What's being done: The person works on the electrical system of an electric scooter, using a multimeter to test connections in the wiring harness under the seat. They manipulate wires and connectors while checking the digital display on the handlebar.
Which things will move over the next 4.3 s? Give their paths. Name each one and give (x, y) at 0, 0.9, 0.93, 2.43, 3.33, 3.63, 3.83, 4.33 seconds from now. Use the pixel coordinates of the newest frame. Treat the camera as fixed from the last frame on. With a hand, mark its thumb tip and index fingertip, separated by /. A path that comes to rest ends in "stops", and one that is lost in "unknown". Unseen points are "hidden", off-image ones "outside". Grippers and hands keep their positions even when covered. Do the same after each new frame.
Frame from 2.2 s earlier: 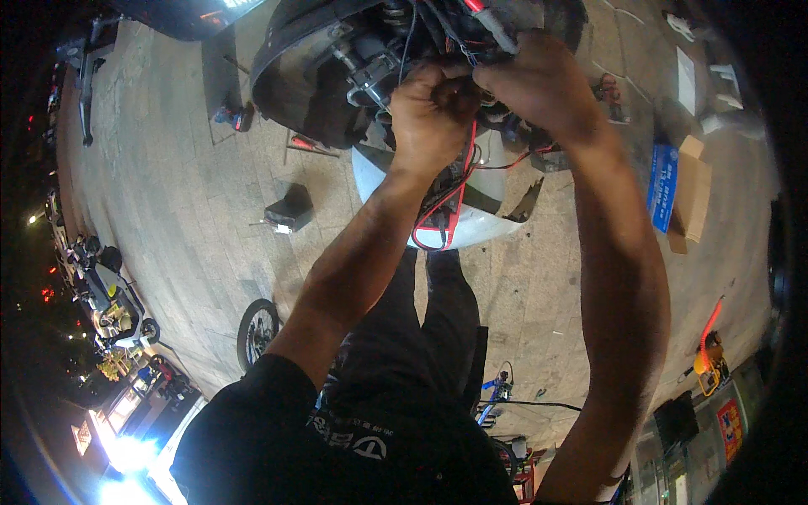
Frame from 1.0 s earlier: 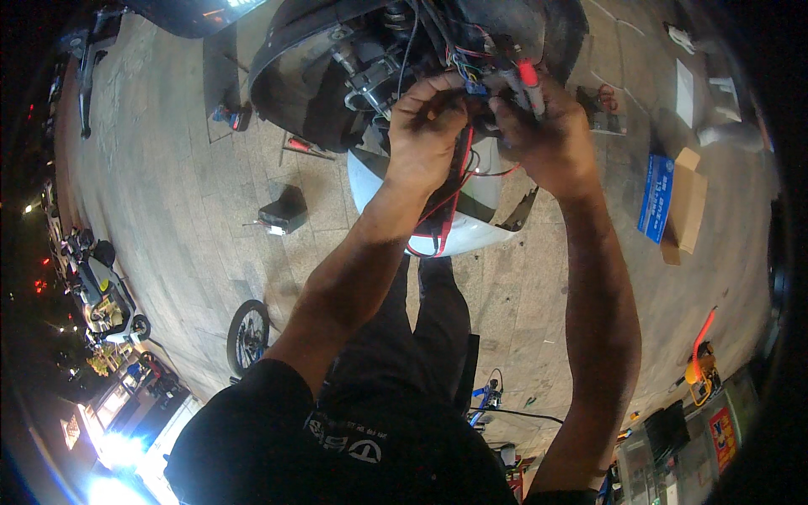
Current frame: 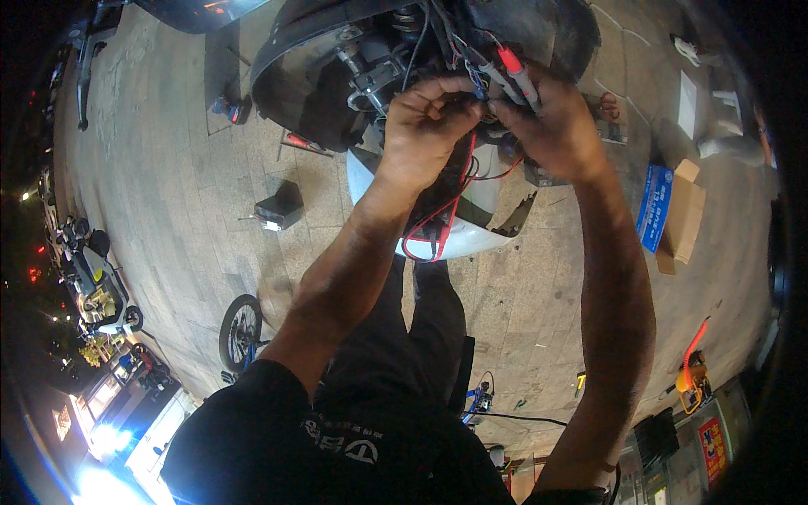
red-tipped test probe: (518, 72) (545, 68) (550, 64) (515, 34) (529, 98) (529, 102) (519, 109) (527, 97)
grey and black test probe: (500, 81) (516, 73) (520, 70) (502, 41) (511, 99) (513, 98) (502, 97) (510, 96)
right hand: (497, 104)/(500, 79) (501, 105)/(504, 87) (503, 104)/(507, 87) (492, 89)/(496, 95) (493, 119)/(499, 86) stops

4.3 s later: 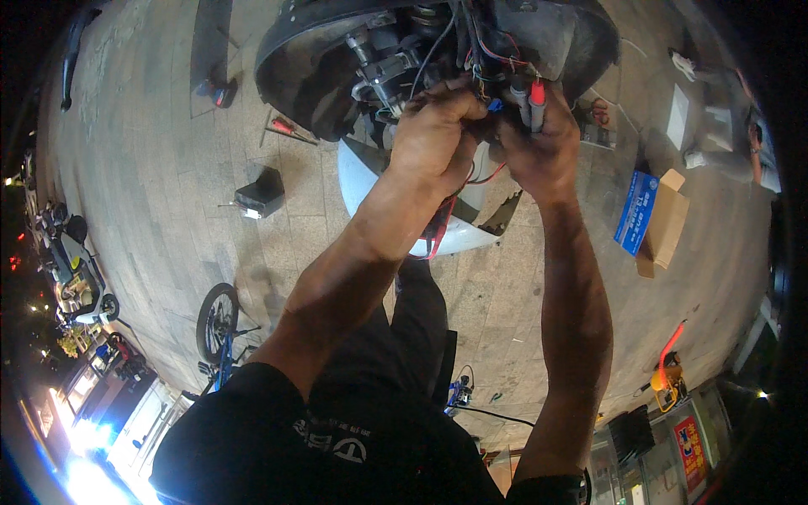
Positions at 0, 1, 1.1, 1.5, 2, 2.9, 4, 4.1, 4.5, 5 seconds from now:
red-tipped test probe: (538, 104) (560, 102) (560, 101) (573, 88) (577, 109) (527, 137) (519, 128) (517, 128) (521, 134) (535, 142)
grey and black test probe: (521, 101) (541, 92) (542, 90) (552, 78) (556, 89) (509, 142) stops
blue wiring connector: (494, 105) (497, 98) (499, 98) (498, 97) (493, 105) (466, 85) (467, 89) (466, 89) (471, 93) (472, 96)
left hand: (474, 103)/(482, 84) (488, 116)/(487, 88) (485, 116)/(486, 90) (490, 117)/(490, 90) (481, 110)/(484, 88) (447, 66)/(458, 71) (452, 73)/(462, 75) (452, 75)/(463, 76) (455, 84)/(462, 73) (459, 81)/(475, 82)
right hand: (501, 117)/(510, 81) (503, 117)/(507, 93) (504, 116)/(508, 93) (520, 107)/(515, 94) (542, 124)/(532, 110) (519, 164)/(520, 151) (521, 159)/(520, 161) (519, 163)/(522, 163) (511, 166)/(507, 152) (523, 173)/(513, 174)

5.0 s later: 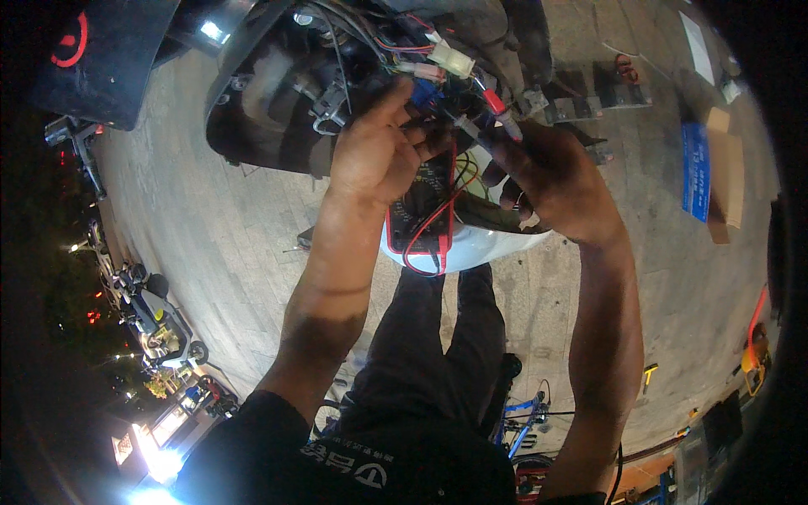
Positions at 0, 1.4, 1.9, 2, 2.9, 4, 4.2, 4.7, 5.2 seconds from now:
red-tipped test probe: (502, 114) (521, 162) (563, 111) (567, 102) (533, 148) (513, 164) (514, 152) (515, 141) (512, 131)
grey and black test probe: (470, 128) (473, 168) (494, 130) (498, 127) (469, 142) (473, 153) (477, 148) (480, 144) (477, 135)
blue wiring connector: (422, 92) (417, 98) (420, 90) (420, 90) (397, 89) (421, 102) stops
left hand: (397, 84)/(422, 77) (388, 87)/(407, 78) (400, 83)/(408, 79) (399, 80)/(411, 77) (402, 90)/(410, 85) (410, 113)/(419, 80) (414, 112)/(422, 78) (419, 118)/(419, 79) (429, 120)/(424, 84)
right hand: (496, 154)/(495, 159) (496, 187)/(483, 179) (534, 146)/(524, 130) (538, 136)/(531, 121) (503, 178)/(500, 160) (489, 178)/(483, 166) (490, 163)/(483, 150) (490, 153)/(483, 140) (486, 140)/(479, 124)

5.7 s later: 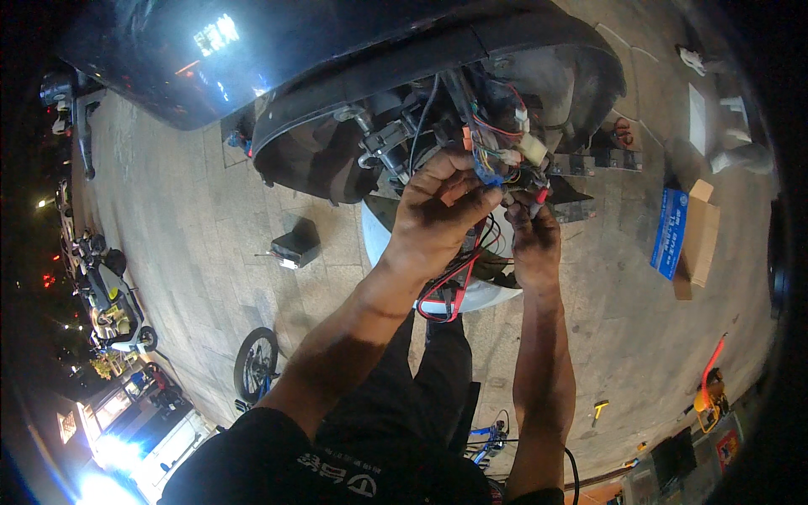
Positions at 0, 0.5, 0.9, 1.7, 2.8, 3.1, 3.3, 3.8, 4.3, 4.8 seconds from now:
red-tipped test probe: (539, 201) (549, 227) (566, 218) (553, 219) (541, 217) (578, 173) (550, 141) (525, 171) (587, 200) (532, 199)
grey and black test probe: (509, 199) (514, 219) (528, 215) (517, 216) (504, 222) (527, 235) (527, 242) (516, 238) (504, 233) (502, 223)
blue wiring connector: (489, 174) (478, 163) (506, 173) (497, 172) (492, 174) (488, 164) (495, 181) (483, 186) (498, 190) (499, 194)
left hand: (497, 197)/(496, 162) (484, 178)/(485, 158) (482, 162)/(493, 148) (470, 149)/(489, 143) (469, 158)/(480, 142) (479, 158)/(487, 142) (468, 140)/(486, 136) (469, 140)/(482, 135) (457, 130)/(470, 136) (459, 136)/(471, 129)
right hand: (515, 205)/(508, 188) (527, 233)/(517, 224) (549, 227)/(537, 211) (535, 234)/(524, 237) (527, 232)/(521, 223) (548, 186)/(544, 172) (522, 167)/(525, 149) (513, 191)/(521, 171) (579, 229)/(595, 202) (533, 218)/(535, 201)

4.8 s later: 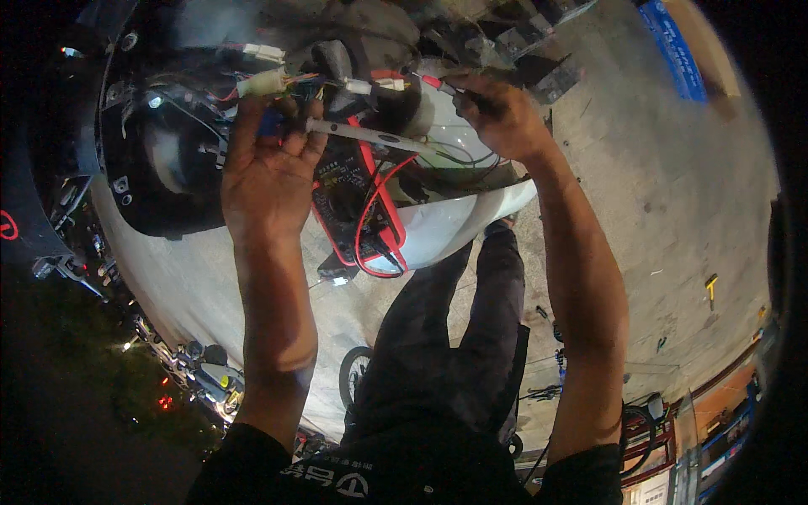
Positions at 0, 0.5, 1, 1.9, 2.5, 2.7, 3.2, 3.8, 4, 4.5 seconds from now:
red-tipped test probe: (446, 87) (432, 91) (429, 94) (437, 81) (430, 82) (432, 80) (439, 85) stops
grey and black test probe: (369, 135) (371, 137) (369, 126) (375, 108) stops
blue wiring connector: (269, 125) (254, 116) (260, 114) stops
left hand: (239, 108)/(262, 89) (243, 120)/(264, 103) (260, 141)/(272, 125) (379, 87)/(389, 80) (381, 93)/(391, 86) (388, 93)/(386, 88) (401, 88)/(396, 85) (405, 83)/(411, 79) (409, 85)/(410, 83) (404, 83)/(414, 85)
right hand: (461, 104)/(454, 86) (453, 102)/(440, 87) (451, 106)/(439, 95) (462, 89)/(445, 73) (458, 91)/(450, 78) (456, 82)/(447, 69) (463, 88)/(452, 83) (457, 83)/(448, 83) (459, 85)/(452, 84) (459, 88)/(454, 88)

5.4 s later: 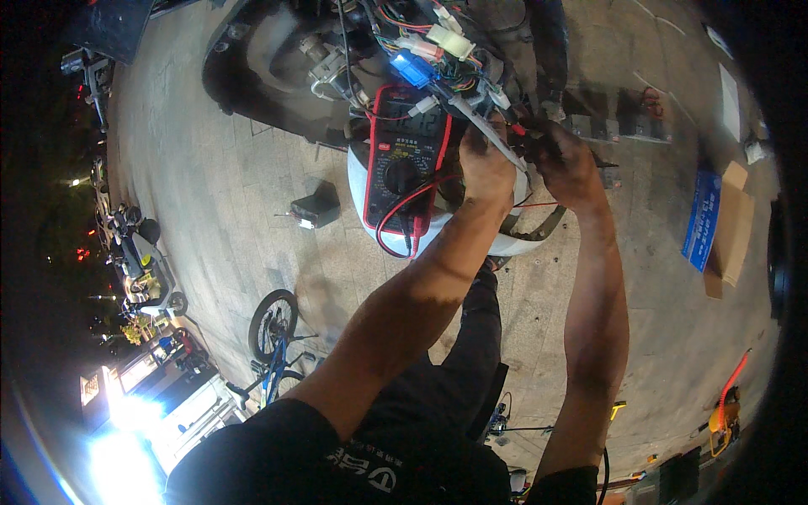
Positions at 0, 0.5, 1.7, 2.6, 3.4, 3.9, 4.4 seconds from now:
red and black multimeter: (407, 162) (407, 162) (407, 162) (407, 162) (407, 162) (436, 207) (616, 263)
red-tipped test probe: (523, 131) (523, 132) (529, 135) (518, 134) (505, 215) (512, 241) (636, 295)
grey and black test probe: (487, 130) (487, 130) (490, 125) (457, 112) (483, 185) (483, 223) (633, 281)
left hand: (494, 116)/(502, 115) (518, 187)/(513, 163) (402, 63)/(410, 51) (408, 64)/(413, 50) (371, 180)/(358, 155) (417, 262)/(414, 231) (540, 329)/(546, 291)
right hand: (533, 147)/(525, 132) (528, 142)/(522, 127) (532, 143)/(531, 129) (497, 140)/(503, 114) (481, 212)/(487, 180) (465, 257)/(481, 209) (608, 293)/(616, 275)

